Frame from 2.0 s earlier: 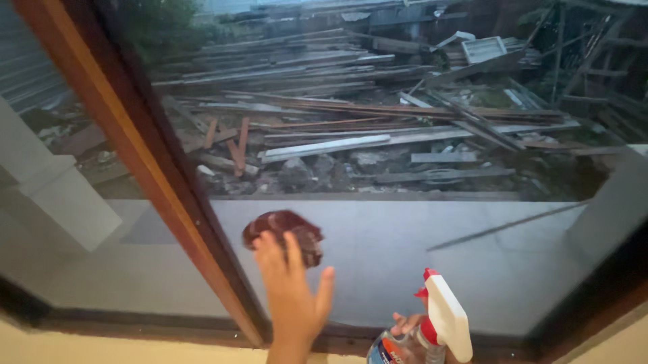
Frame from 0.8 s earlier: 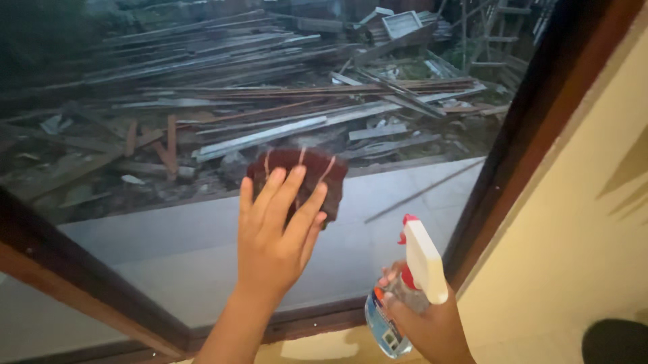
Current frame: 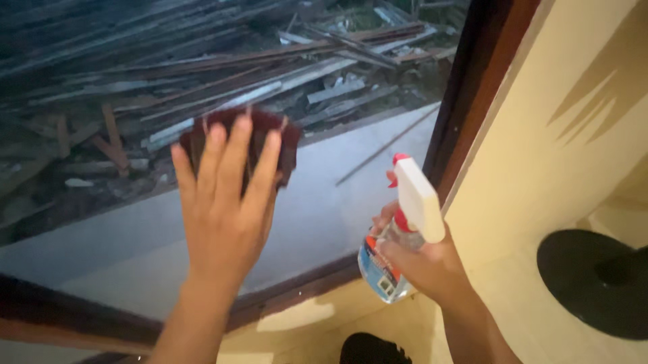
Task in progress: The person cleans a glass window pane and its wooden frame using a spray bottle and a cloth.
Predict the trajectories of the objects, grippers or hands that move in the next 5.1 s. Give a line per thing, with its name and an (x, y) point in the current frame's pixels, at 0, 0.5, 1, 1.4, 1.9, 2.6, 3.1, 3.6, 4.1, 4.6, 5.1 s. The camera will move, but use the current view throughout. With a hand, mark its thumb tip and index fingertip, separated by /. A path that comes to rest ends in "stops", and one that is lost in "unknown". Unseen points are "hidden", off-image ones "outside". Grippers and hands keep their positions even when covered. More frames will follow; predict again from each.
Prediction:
dark maroon cloth: (241, 144) (350, 146) (395, 52) (375, 108) (388, 192) (371, 199) (227, 230) (199, 267) (151, 207) (199, 242) (179, 257)
spray bottle with white and red trigger: (400, 232) (423, 249) (427, 255) (437, 258) (446, 261) (436, 264) (396, 264) (352, 287) (337, 295) (351, 293) (292, 309)
left hand: (276, 169)/(276, 131) (337, 178)/(368, 140) (375, 118)/(393, 71) (362, 157)/(394, 119) (366, 215)/(394, 188) (352, 225)/(377, 197) (263, 253)/(236, 226) (238, 280)/(191, 262) (196, 223)/(147, 194) (222, 249)/(192, 231) (207, 263)/(167, 249)
right hand: (384, 246)/(393, 179) (407, 263)/(426, 191) (409, 265)/(427, 198) (419, 268)/(435, 205) (429, 273)/(448, 209) (417, 271)/(435, 212) (376, 253)/(386, 218) (336, 282)/(337, 255) (321, 289)/(324, 259) (337, 284)/(350, 244) (273, 306)/(272, 276)

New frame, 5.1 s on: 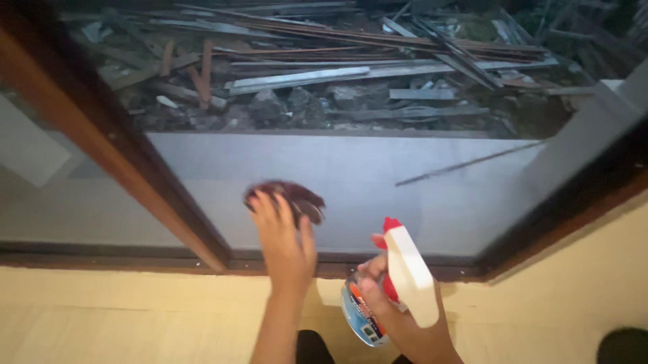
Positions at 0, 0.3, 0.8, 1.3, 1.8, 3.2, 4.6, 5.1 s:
dark maroon cloth: (286, 202) (304, 223) (271, 233) (233, 160) (251, 214) (266, 204) (302, 218) (390, 186)
spray bottle with white and red trigger: (386, 289) (349, 275) (320, 282) (347, 288) (339, 273) (385, 291) (416, 302) (421, 304)
left hand: (306, 216)/(279, 191) (313, 242)/(301, 218) (286, 246)/(262, 226) (247, 185)/(220, 148) (268, 225)/(235, 198) (291, 212)/(254, 189) (321, 228)/(292, 204) (390, 215)/(391, 182)
right hand: (368, 279)/(374, 251) (328, 272)/(331, 257) (300, 282)/(304, 232) (326, 283)/(334, 238) (318, 272)/(321, 242) (371, 279)/(373, 250) (403, 290)/(411, 261) (408, 291)/(417, 265)

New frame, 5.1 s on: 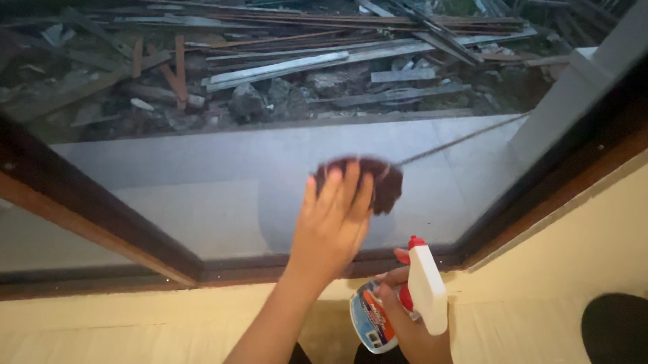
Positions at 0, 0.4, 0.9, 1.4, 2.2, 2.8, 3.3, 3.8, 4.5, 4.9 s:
dark maroon cloth: (358, 183) (290, 195) (371, 213) (459, 161) (459, 215) (513, 173) (495, 174) (398, 210) (306, 213) (266, 247)
spray bottle with white and red trigger: (399, 301) (413, 299) (423, 301) (442, 304) (471, 304) (470, 303) (468, 306) (436, 302) (395, 283) (354, 283)
left hand: (362, 212)/(358, 179) (324, 218)/(291, 184) (364, 230)/(389, 206) (440, 193)/(474, 161) (438, 244)/(468, 221) (487, 207)/(526, 179) (484, 192)/(515, 169) (385, 225)/(415, 205) (313, 233)/(309, 207) (284, 267)/(255, 242)
right hand: (385, 289)/(393, 261) (400, 288)/(414, 253) (413, 290)/(429, 255) (430, 288)/(447, 259) (462, 292)/(486, 261) (461, 286)/(489, 262) (460, 288)/(486, 263) (428, 286)/(455, 258) (378, 272)/(392, 236) (337, 275)/(346, 236)

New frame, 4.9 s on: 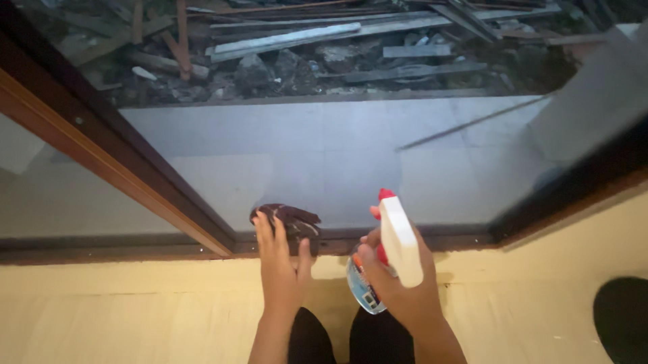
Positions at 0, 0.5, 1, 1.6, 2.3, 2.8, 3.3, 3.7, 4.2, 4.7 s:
dark maroon cloth: (287, 221) (271, 240) (257, 286) (294, 278) (337, 275) (352, 273) (378, 265) (458, 233) (512, 173) (524, 159)
spray bottle with white and red trigger: (382, 258) (299, 275) (292, 281) (327, 317) (347, 316) (372, 295) (352, 276) (353, 284) (343, 286) (349, 280)
left hand: (305, 241)/(276, 216) (288, 249)/(256, 229) (271, 291)/(255, 269) (307, 297)/(291, 260) (332, 289)/(312, 246) (391, 335)/(338, 263) (377, 316)/(353, 250) (377, 322)/(365, 264) (370, 313)/(355, 272) (367, 303)/(362, 269)
right hand: (364, 250)/(374, 211) (274, 275)/(278, 229) (272, 283)/(275, 235) (319, 323)/(303, 297) (341, 317)/(328, 297) (362, 282)/(362, 259) (378, 290)/(380, 245) (472, 242)/(472, 226) (523, 179)/(536, 163) (504, 176)/(548, 152)

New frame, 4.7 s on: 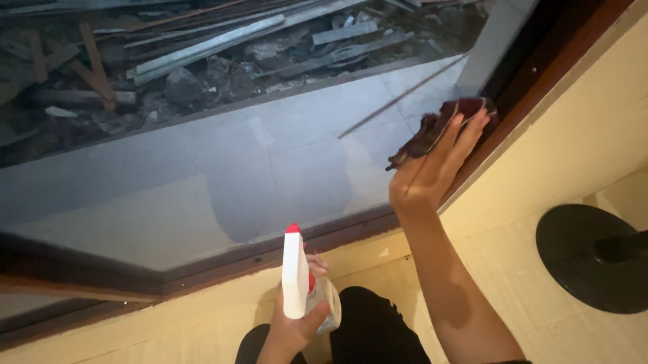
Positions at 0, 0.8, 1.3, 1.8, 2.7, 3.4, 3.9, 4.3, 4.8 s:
dark maroon cloth: (441, 129) (417, 168) (367, 176) (378, 148) (462, 122) (413, 103) (394, 139) (297, 193) (323, 152)
spray bottle with white and red trigger: (308, 286) (290, 287) (267, 298) (256, 302) (263, 305) (272, 320) (236, 324) (221, 326) (226, 322)
left hand: (329, 305)/(319, 271) (313, 301)/(303, 273) (290, 312)/(277, 280) (279, 318)/(271, 287) (284, 317)/(278, 290) (293, 331)/(281, 300) (259, 335)/(249, 305) (244, 340)/(234, 309) (248, 335)/(241, 303)
right hand: (428, 149)/(460, 119) (411, 176)/(439, 149) (358, 191)/(377, 164) (378, 175)/(400, 147) (442, 143)/(490, 109) (381, 132)/(425, 100) (368, 155)/(406, 129) (290, 212)/(298, 183) (314, 183)/(329, 154)

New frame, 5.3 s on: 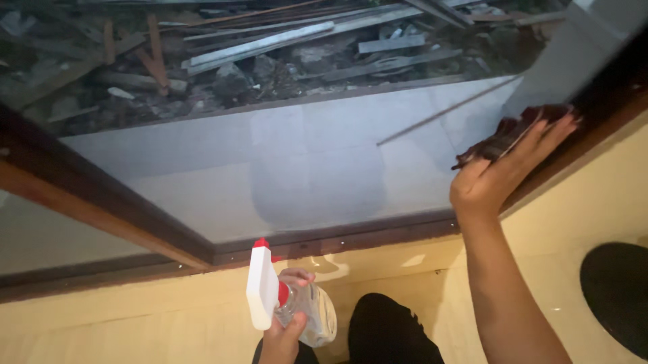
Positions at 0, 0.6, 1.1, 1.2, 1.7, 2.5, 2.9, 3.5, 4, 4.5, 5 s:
dark maroon cloth: (514, 133) (518, 125) (500, 147) (504, 116) (491, 156) (434, 148) (384, 207) (353, 203) (262, 199) (363, 139) (437, 168)
spray bottle with white and red trigger: (288, 297) (295, 294) (290, 299) (289, 298) (264, 307) (237, 306) (237, 311) (236, 318) (236, 322) (238, 322) (259, 315)
left hand: (306, 314)/(302, 281) (313, 311)/(309, 280) (308, 314)/(302, 283) (306, 314)/(300, 283) (282, 321)/(279, 291) (254, 320)/(254, 290) (254, 328)/(250, 298) (257, 328)/(247, 303) (252, 326)/(247, 305) (254, 324)/(249, 305) (274, 319)/(267, 296)
right hand: (486, 153)/(542, 124) (485, 150)/(544, 115) (471, 164)/(525, 133) (463, 145)/(523, 115) (464, 169)/(514, 149) (406, 166)/(452, 150) (366, 220)/(385, 200) (338, 215)/(352, 188) (261, 221)/(252, 198) (323, 175)/(345, 153) (417, 185)/(449, 164)

